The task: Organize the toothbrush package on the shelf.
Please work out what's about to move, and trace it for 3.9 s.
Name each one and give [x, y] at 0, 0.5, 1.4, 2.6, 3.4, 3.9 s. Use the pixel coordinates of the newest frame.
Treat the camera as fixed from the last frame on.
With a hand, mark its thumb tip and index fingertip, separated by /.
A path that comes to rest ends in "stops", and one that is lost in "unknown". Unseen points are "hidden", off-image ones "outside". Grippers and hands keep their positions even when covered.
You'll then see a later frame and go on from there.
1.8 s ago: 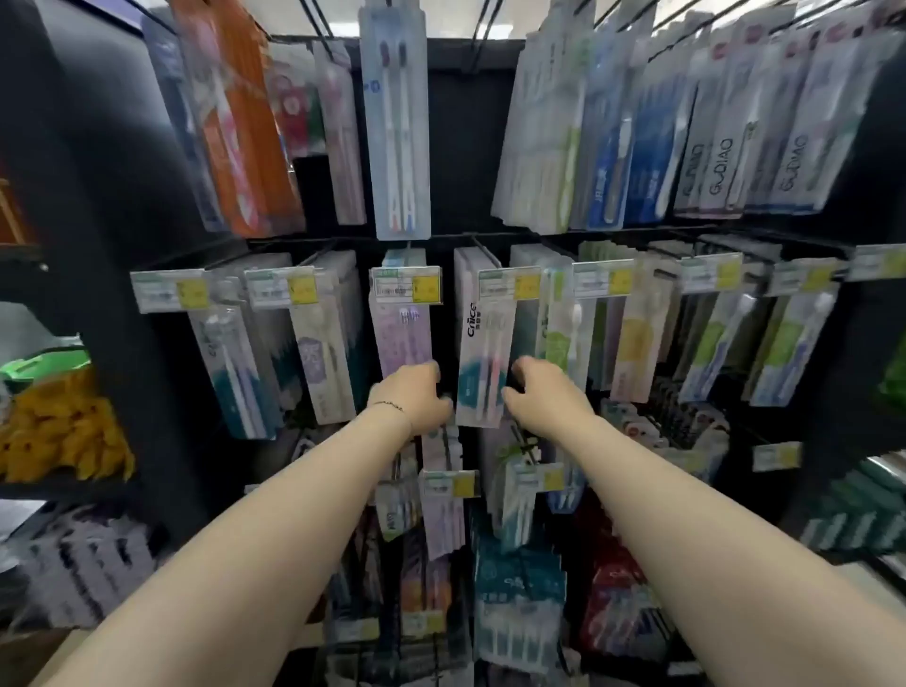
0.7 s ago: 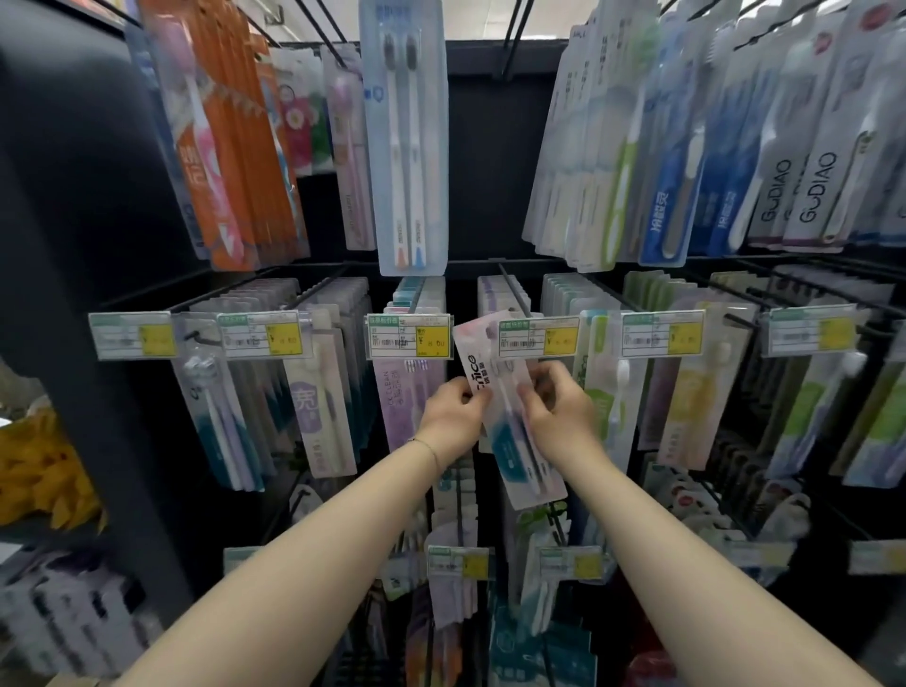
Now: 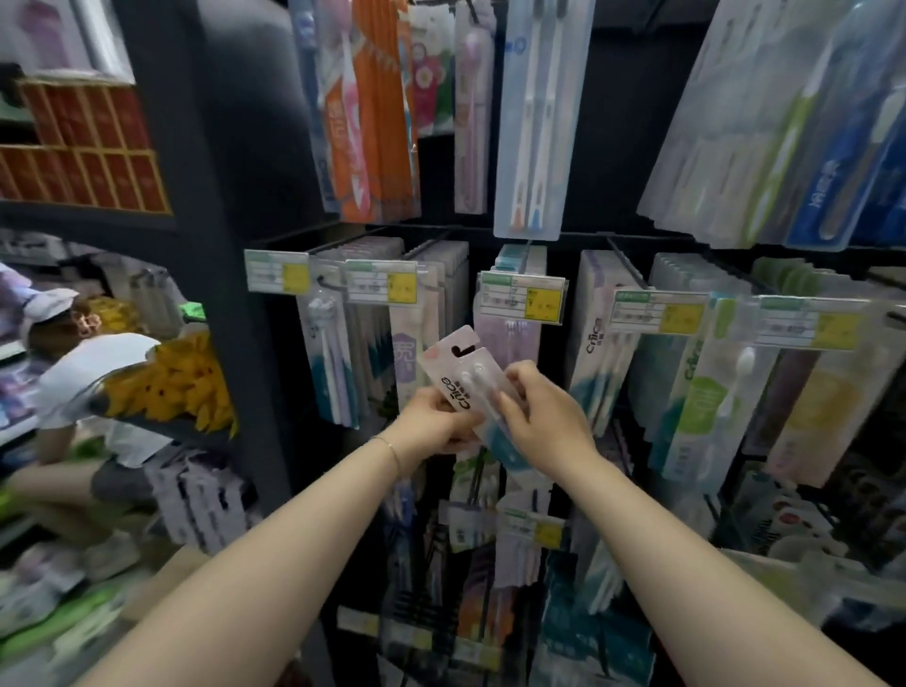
white and teal twin toothbrush pack with pink brush: [478, 397] [403, 389] [349, 369] [330, 361] stops
white and teal twin toothbrush pack with lilac brush: [330, 354] [330, 354] hidden hidden [370, 391] [398, 402]
left hand: [480, 415]/[482, 409] [389, 381]/[397, 381] [315, 331]/[331, 333] [322, 362]/[302, 345] [345, 393]/[346, 393] [377, 389]/[387, 383]
right hand: [496, 389]/[504, 388] [404, 356]/[414, 350] [340, 312]/[338, 326] [344, 337]/[338, 329] [376, 359]/[375, 377] [417, 375]/[414, 394]

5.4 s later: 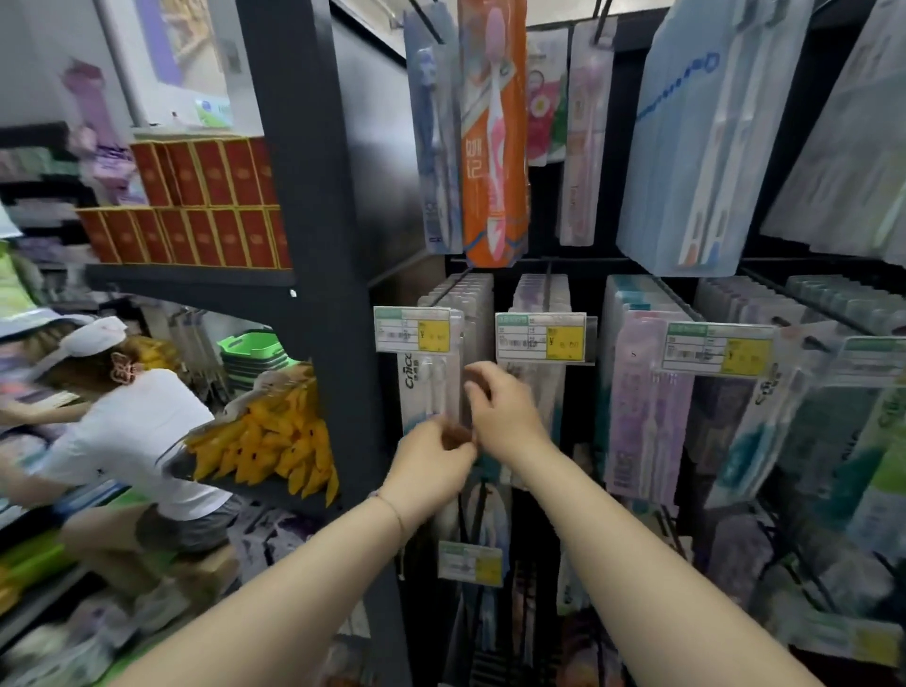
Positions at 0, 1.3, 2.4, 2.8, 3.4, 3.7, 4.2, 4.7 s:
green and white toothbrush pack with pale brush: hidden [517, 446] outside outside outside outside outside outside
left hand: [469, 441]/[475, 433] [507, 431]/[506, 437] outside outside outside outside outside outside
right hand: [467, 381]/[458, 370] [539, 426]/[540, 435] outside outside outside outside outside outside

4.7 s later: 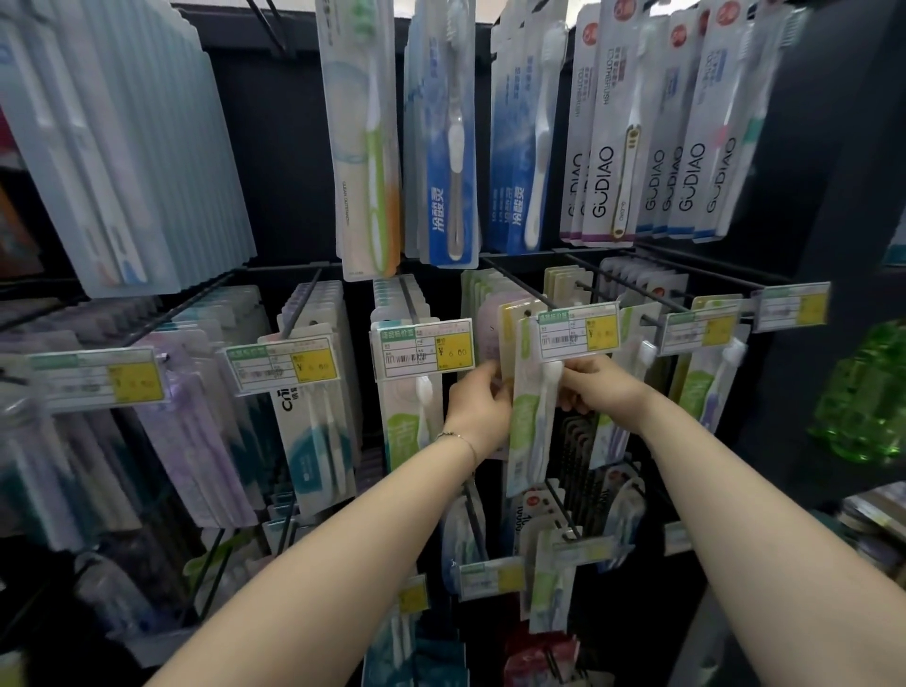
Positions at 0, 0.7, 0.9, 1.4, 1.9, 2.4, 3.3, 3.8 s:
yellow and peach toothbrush pack: [508, 354] [507, 376] [496, 417] [478, 482] [592, 507] [663, 432] [655, 404] [653, 402]
green and white toothbrush pack with purple brush: [634, 361] [634, 361] [634, 361] [634, 361] [634, 361] [626, 367] [615, 377] [607, 342]
left hand: [510, 377]/[513, 371] [497, 398]/[500, 403] [490, 413]/[485, 426] [467, 473]/[459, 487] [585, 501]/[575, 499] [645, 417]/[636, 423] [617, 361]/[609, 364] [602, 350]/[601, 366]
right hand: [541, 365]/[535, 379] [545, 359]/[537, 373] [560, 368]/[549, 384] [520, 469]/[518, 445] [600, 471]/[604, 496] [663, 392]/[671, 418] [664, 379]/[659, 399] [661, 377]/[656, 395]

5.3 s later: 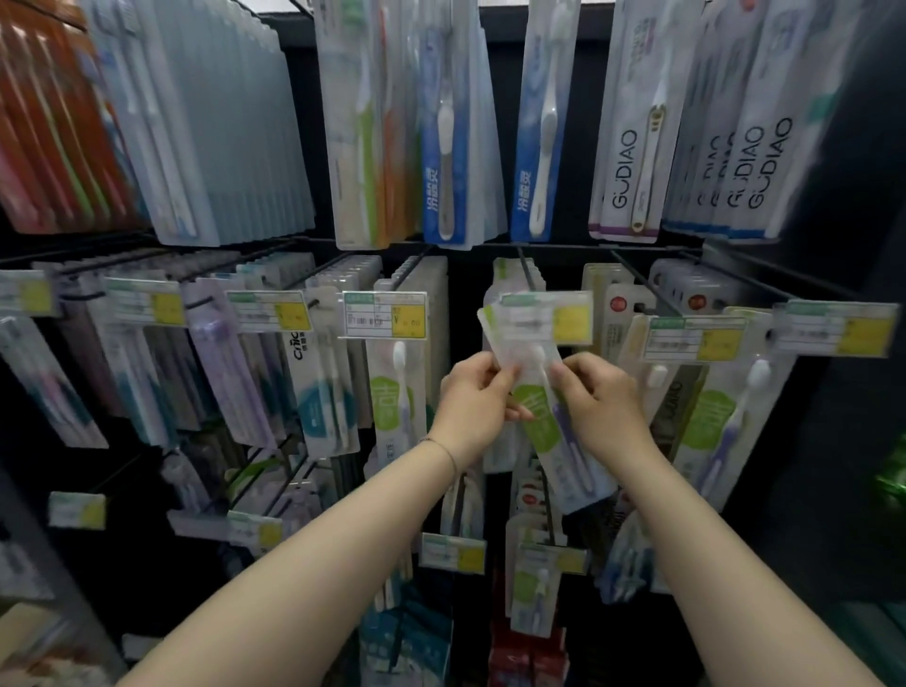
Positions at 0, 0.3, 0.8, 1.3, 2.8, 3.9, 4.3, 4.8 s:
green and white toothbrush pack with purple brush: [549, 408] [528, 409] [528, 416] stops
pink rounded twin toothbrush pack: [485, 345] [485, 345] [487, 335] [487, 326] [373, 452] [123, 436] [137, 507] [237, 628]
left hand: [513, 361]/[520, 381] [486, 350]/[496, 374] [480, 345]/[483, 332] [482, 346]/[489, 352] [348, 426]/[358, 428] [134, 443]/[129, 451] [147, 516]/[153, 515] [240, 643]/[252, 628]
right hand: [555, 362]/[551, 385] [552, 367]/[537, 385] [530, 342]/[524, 325] [544, 335]/[532, 328] [409, 458]/[411, 463] [169, 447]/[199, 450] [183, 516]/[194, 522] [275, 643]/[293, 646]

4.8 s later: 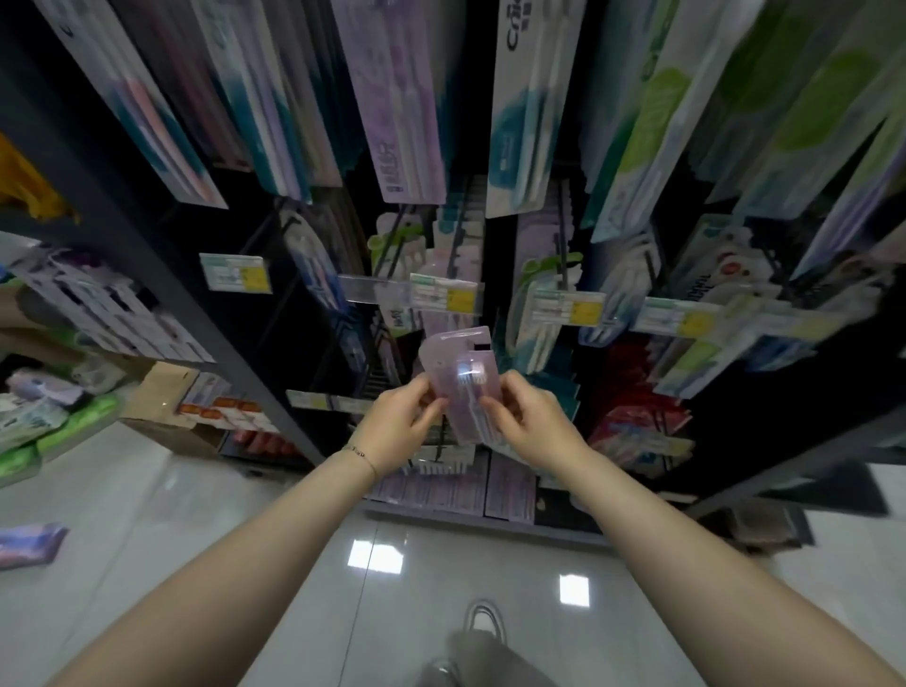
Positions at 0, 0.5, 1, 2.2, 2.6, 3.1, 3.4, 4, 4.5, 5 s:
pink rounded twin toothbrush pack: [464, 385] [530, 379] [556, 343] [539, 325] stops
white and teal twin toothbrush pack with white brushes: hidden hidden [516, 319] [512, 338] [479, 364] [461, 361] [463, 278] [507, 100] [519, 51] [418, 63]
left hand: [445, 399]/[447, 387] [511, 379]/[513, 382] [537, 353]/[541, 358] [501, 327]/[500, 326] [461, 359]/[460, 358] [440, 347]/[435, 351] [448, 275]/[451, 271] [483, 97]/[485, 107] [491, 71]/[498, 69] [407, 96]/[421, 86]
right hand: [482, 399]/[494, 402] [546, 380]/[556, 390] [578, 347]/[576, 346] [576, 347]/[569, 338] [524, 395]/[531, 388] [481, 369]/[482, 377] [488, 285]/[485, 295] [535, 97]/[528, 109] [543, 72]/[539, 84] [452, 70]/[439, 72]

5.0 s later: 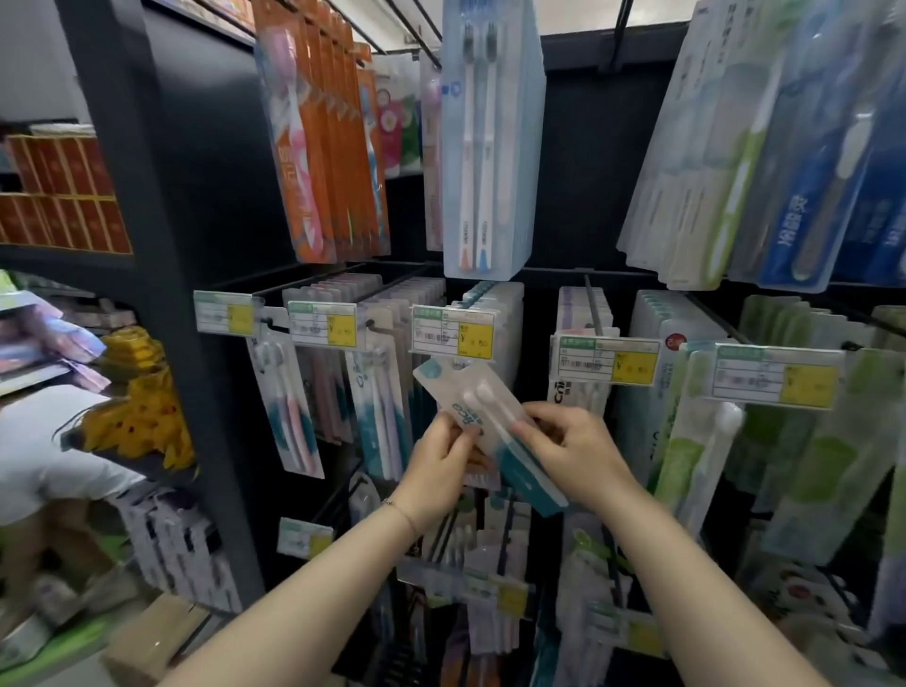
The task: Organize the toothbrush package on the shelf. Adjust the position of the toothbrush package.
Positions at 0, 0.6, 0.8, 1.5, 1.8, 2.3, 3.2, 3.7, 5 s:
white and teal twin toothbrush pack with white brushes: [491, 432] [490, 425] [490, 417] [483, 432] [445, 413] [434, 408] stops
lilac rounded twin toothbrush pack: hidden hidden hidden hidden hidden [443, 359] [398, 459] [448, 524] [573, 681]
left hand: [475, 425]/[486, 418] [464, 405]/[475, 405] [465, 399]/[474, 401] [461, 404]/[472, 398] [427, 380]/[439, 380] [444, 380]/[456, 390] [362, 457]/[358, 478] [402, 533]/[411, 536] outside/[558, 684]
right hand: [512, 419]/[502, 417] [505, 397]/[501, 404] [505, 390]/[498, 398] [503, 414]/[503, 423] [505, 390]/[506, 376] [500, 378]/[495, 382] [451, 462]/[453, 454] [440, 557]/[438, 535] [583, 686]/outside

